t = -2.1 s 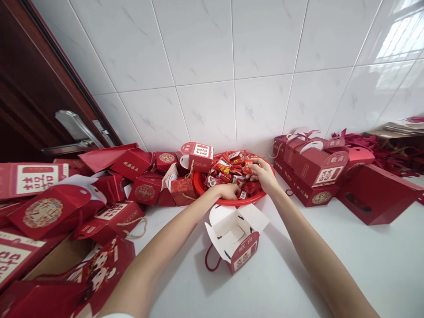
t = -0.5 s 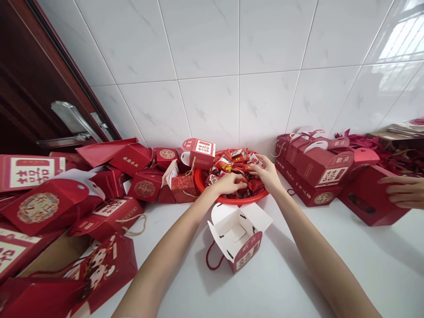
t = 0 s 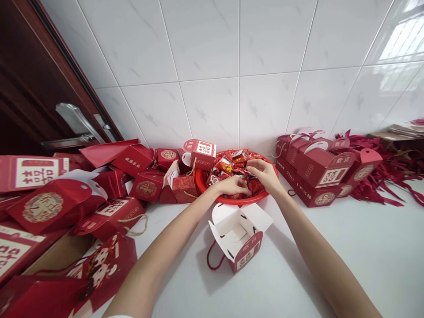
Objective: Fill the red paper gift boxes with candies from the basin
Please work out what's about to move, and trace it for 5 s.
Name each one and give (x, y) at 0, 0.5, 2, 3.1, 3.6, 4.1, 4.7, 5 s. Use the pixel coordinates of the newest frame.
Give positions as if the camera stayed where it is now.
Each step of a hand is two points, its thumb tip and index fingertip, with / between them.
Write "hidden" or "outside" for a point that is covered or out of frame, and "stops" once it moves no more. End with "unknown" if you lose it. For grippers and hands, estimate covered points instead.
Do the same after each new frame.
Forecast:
left hand: (247, 194)/(247, 195) (240, 171)/(240, 167) (246, 170)/(243, 173) (234, 199)/(233, 201) unknown

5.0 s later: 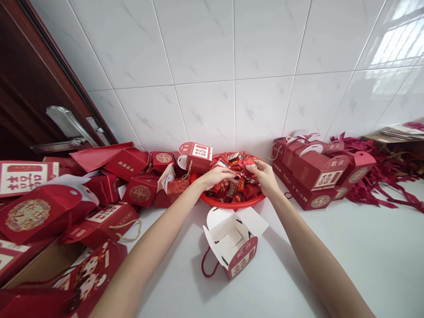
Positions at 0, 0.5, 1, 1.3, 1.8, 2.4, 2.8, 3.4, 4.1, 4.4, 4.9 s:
handful of red wrapped candies: (250, 164) (252, 162) (262, 160) (257, 162) (258, 164) (256, 166) (255, 166) (252, 167) (253, 167) (254, 169) (230, 216)
left hand: (238, 176)/(238, 177) (234, 193)/(240, 190) (249, 185)/(256, 182) (246, 168)/(248, 171) (223, 180)/(226, 182) (222, 201)/(223, 200) (228, 186)/(219, 188) (240, 168)/(239, 172) (237, 194)/(235, 198) (231, 184)/(230, 190) (212, 241)/(216, 228)
right hand: (245, 165)/(248, 166) (248, 162)/(249, 162) (257, 158)/(256, 159) (253, 159)/(252, 159) (254, 158)/(256, 160) (252, 160)/(254, 162) (250, 160)/(251, 162) (246, 164)/(247, 165) (248, 163)/(251, 164) (247, 164)/(250, 164) (227, 207)/(228, 213)

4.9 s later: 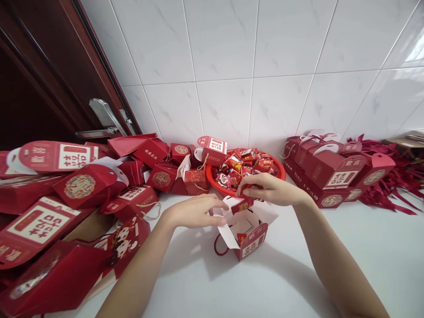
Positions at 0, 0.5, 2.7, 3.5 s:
red gift box with white double-happiness label: (246, 231) (243, 234) stops
handful of red wrapped candies: (244, 201) (237, 232) hidden hidden
left hand: (227, 222)/(228, 214) (225, 228)/(228, 219) (240, 241)/(235, 230) (241, 216)/(244, 193)
right hand: (243, 192)/(243, 199) (238, 207)/(236, 214) unknown

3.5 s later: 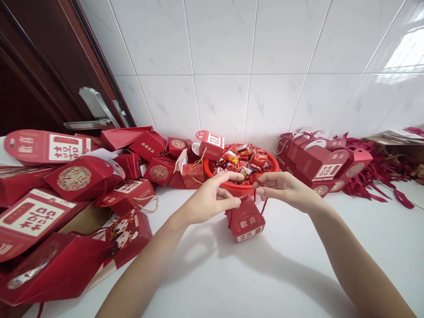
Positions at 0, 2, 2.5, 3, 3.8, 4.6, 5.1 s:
red gift box with white double-happiness label: (245, 219) (353, 193) stops
red gift box with round gold emblem: (60, 266) (60, 266) (66, 274) (148, 246) (242, 214) (254, 219) (236, 225)
left hand: (241, 202)/(243, 182) (228, 242)/(236, 240) (121, 232)/(127, 211) unknown
right hand: (254, 192)/(257, 193) (358, 170)/(364, 170) (344, 174)/(344, 172) (314, 181)/(313, 182) (269, 206)/(267, 210) (260, 190)/(274, 202) (237, 192)/(244, 200)

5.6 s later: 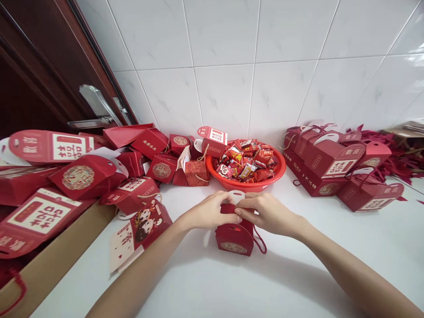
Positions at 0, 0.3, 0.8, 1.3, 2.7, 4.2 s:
red gift box with round gold emblem: (235, 230) (234, 227) (239, 225) (240, 225) (244, 214) (242, 215)
left hand: (239, 217)/(234, 210) (226, 208)/(231, 206) (213, 221)/(231, 198) (239, 235)/(228, 198) (260, 235)/(225, 192) (243, 181)/(242, 178)
right hand: (238, 211)/(242, 219) (235, 217)/(235, 217) (262, 222)/(264, 210) (262, 223)/(263, 212) (262, 226)/(252, 198) (277, 158)/(276, 147)

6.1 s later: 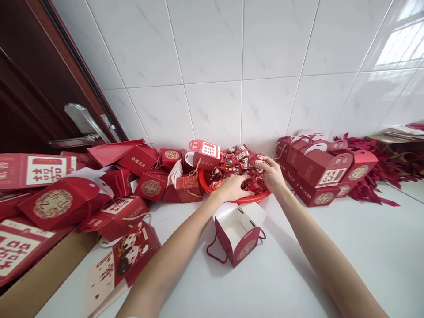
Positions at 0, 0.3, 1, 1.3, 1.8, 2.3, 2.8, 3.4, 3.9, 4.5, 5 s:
handful of red wrapped candies: (259, 164) (260, 164) (256, 165) (255, 165) (251, 166) (268, 160) (265, 159) (265, 159) (265, 158) (262, 161) (261, 161)
left hand: (253, 194)/(252, 181) (254, 193)/(253, 180) (246, 166)/(240, 172) (246, 165)/(243, 169) (244, 165)/(244, 168) (253, 186)/(256, 172) (237, 169)/(243, 166) (250, 184)/(255, 179) (244, 170)/(247, 163) (244, 168)/(237, 163) (242, 168)/(238, 163)
right hand: (255, 161)/(260, 161) (257, 160)/(261, 159) (254, 161)/(256, 161) (252, 163)/(253, 162) (249, 165)/(247, 165) (269, 153)/(268, 158) (266, 154)/(265, 158) (265, 154)/(265, 159) (265, 154)/(264, 158) (261, 156)/(261, 159) (260, 157)/(261, 161)

